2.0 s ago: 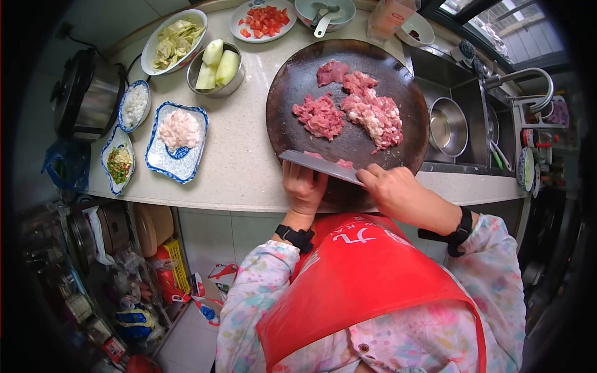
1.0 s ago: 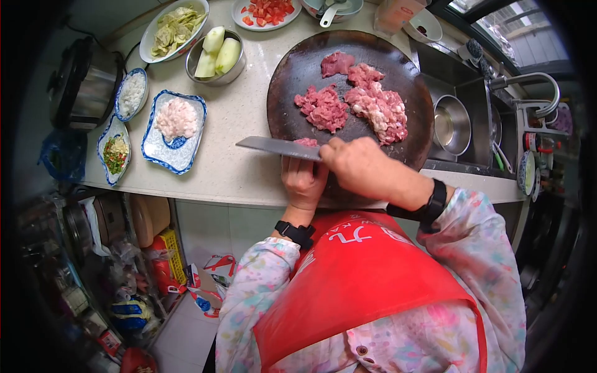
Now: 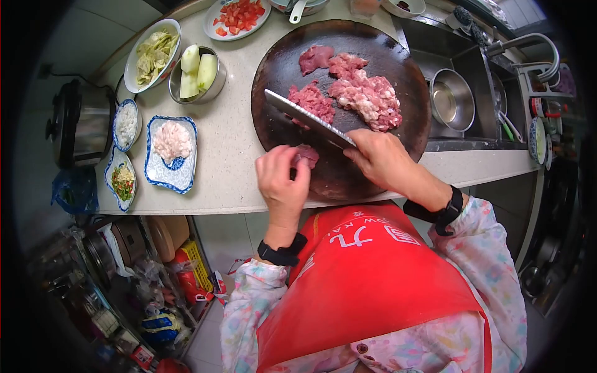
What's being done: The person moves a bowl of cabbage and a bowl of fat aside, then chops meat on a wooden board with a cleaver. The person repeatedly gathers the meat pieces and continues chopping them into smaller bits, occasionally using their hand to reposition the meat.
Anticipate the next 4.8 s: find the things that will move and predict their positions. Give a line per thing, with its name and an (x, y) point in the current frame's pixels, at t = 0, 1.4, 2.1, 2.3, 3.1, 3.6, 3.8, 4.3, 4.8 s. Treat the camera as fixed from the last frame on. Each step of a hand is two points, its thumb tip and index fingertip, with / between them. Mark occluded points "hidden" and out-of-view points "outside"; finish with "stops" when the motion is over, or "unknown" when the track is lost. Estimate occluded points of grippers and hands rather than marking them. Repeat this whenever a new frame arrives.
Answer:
steel cleaver: (310, 122) (305, 147) (304, 160) (318, 161) (305, 144) (314, 159) (286, 141) (328, 168) (309, 159)
left hand: (299, 157)/(295, 150) (304, 153)/(303, 149) (311, 158)/(305, 149) (313, 156)/(305, 147) (315, 155)/(310, 154) (320, 154)/(314, 145) (315, 156)/(312, 151) (328, 155)/(317, 151) (315, 156)/(310, 154)
right hand: (348, 153)/(352, 146) (361, 170)/(357, 160) (363, 180)/(359, 169) (373, 179)/(369, 170) (351, 173)/(354, 163) (366, 186)/(363, 176) (334, 160)/(332, 149) (377, 193)/(374, 183) (365, 182)/(360, 172)

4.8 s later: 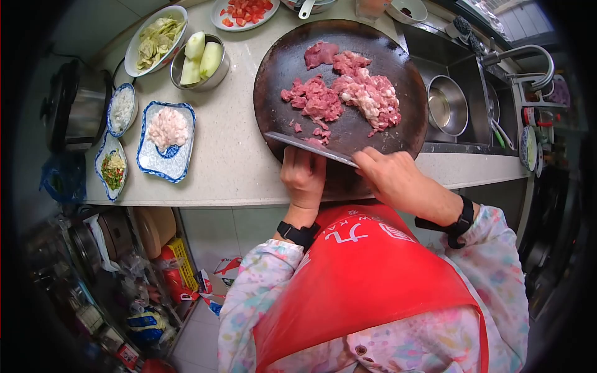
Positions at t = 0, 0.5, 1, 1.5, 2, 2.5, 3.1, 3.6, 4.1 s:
steel cleaver: (312, 149) (296, 137) (299, 148) (318, 154) (285, 147) (308, 151) (294, 133) (319, 129) (304, 134)
left hand: (316, 149)/(312, 146) (316, 150)/(312, 147) (323, 148)/(315, 143) (321, 151)/(321, 146) (315, 151)/(311, 142) (315, 152)/(314, 147) (310, 151)/(310, 149) (295, 141)/(292, 137) (295, 140)/(292, 139)
right hand: (367, 175)/(362, 164) (349, 158)/(345, 147) (355, 171)/(347, 159) (373, 180)/(369, 169) (339, 165)/(336, 155) (365, 174)/(362, 165) (350, 157)/(344, 145) (365, 161)/(364, 150) (348, 167)/(348, 156)

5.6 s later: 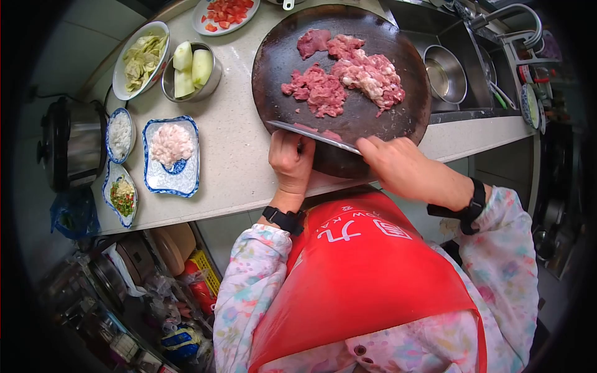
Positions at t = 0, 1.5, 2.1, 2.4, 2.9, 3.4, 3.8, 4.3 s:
steel cleaver: (314, 137) (307, 109) (284, 135) (280, 116) (272, 134) (302, 122) (316, 148) (281, 112)
right hand: (376, 164)/(367, 150) (368, 141)/(359, 127) (349, 157)/(336, 143) (344, 138)/(333, 125) (333, 157)/(323, 142) (364, 148)/(355, 135) (378, 172)/(371, 162) (343, 145)/(334, 131)

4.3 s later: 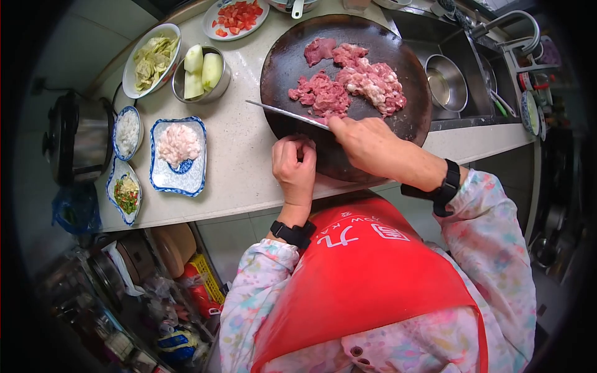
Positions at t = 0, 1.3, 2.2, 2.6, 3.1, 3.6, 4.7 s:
steel cleaver: (288, 116) (314, 146) (265, 131) (305, 127) (297, 137) (326, 113) (318, 116)
small chunk of raw lean meat: (301, 151) (300, 154) (300, 154) (300, 154) (298, 152) (309, 136) (306, 138)
left hand: (306, 144)/(303, 146) (307, 144)/(301, 145) (307, 143)/(302, 143) (305, 146)/(303, 146) (307, 146)/(301, 147) (315, 131)/(309, 124) (312, 137)/(310, 128)
right hand: (347, 148)/(339, 134) (373, 171)/(365, 157) (325, 155)/(314, 141) (365, 158)/(358, 143) (357, 168)/(348, 153) (369, 144)/(372, 133) (363, 150)/(365, 141)

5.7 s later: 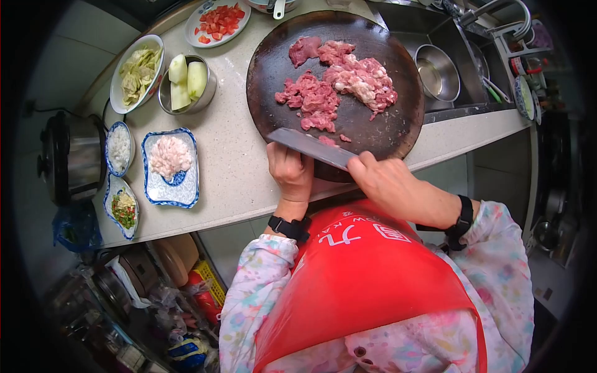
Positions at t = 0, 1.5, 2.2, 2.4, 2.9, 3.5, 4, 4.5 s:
steel cleaver: (312, 149) (276, 131) (282, 136) (262, 121) (264, 130) (313, 115) (317, 149) (299, 146)
left hand: (304, 143)/(299, 133) (298, 144)/(297, 140) (296, 142)/(294, 143) (295, 145)/(294, 143) (294, 146)/(293, 144) (305, 140)/(306, 137) (315, 145)/(312, 141) (317, 144)/(309, 137)
right hand: (363, 179)/(359, 168) (335, 162)/(326, 147) (342, 167)/(331, 150) (320, 148)/(312, 134) (325, 157)/(316, 144) (357, 141)/(360, 128) (368, 171)/(367, 153) (362, 161)/(355, 147)

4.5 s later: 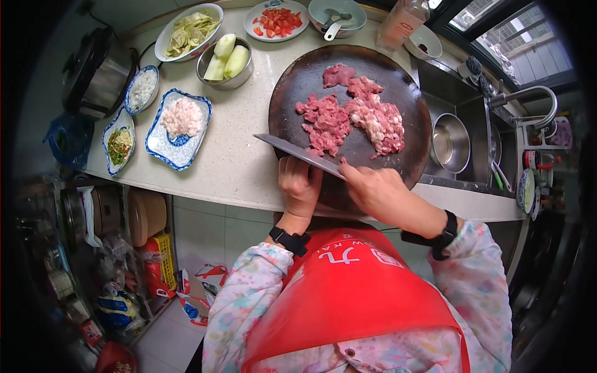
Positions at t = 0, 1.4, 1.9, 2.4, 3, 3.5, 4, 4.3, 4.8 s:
steel cleaver: (299, 154) (301, 134) (321, 164) (328, 151) (306, 154) (313, 145) (293, 148) (310, 143) (313, 158)
left hand: (316, 160)/(311, 150) (310, 163)/(311, 161) (312, 159)/(311, 156) (310, 161)/(310, 159) (307, 163)/(309, 159) stops
right hand: (351, 189)/(349, 173) (344, 167)/(347, 162) (368, 198)/(369, 188) (370, 179)/(372, 173) (355, 189)/(358, 182) (359, 182)/(361, 175) (340, 181)/(344, 174) (353, 177)/(357, 173) (357, 195)/(359, 186)

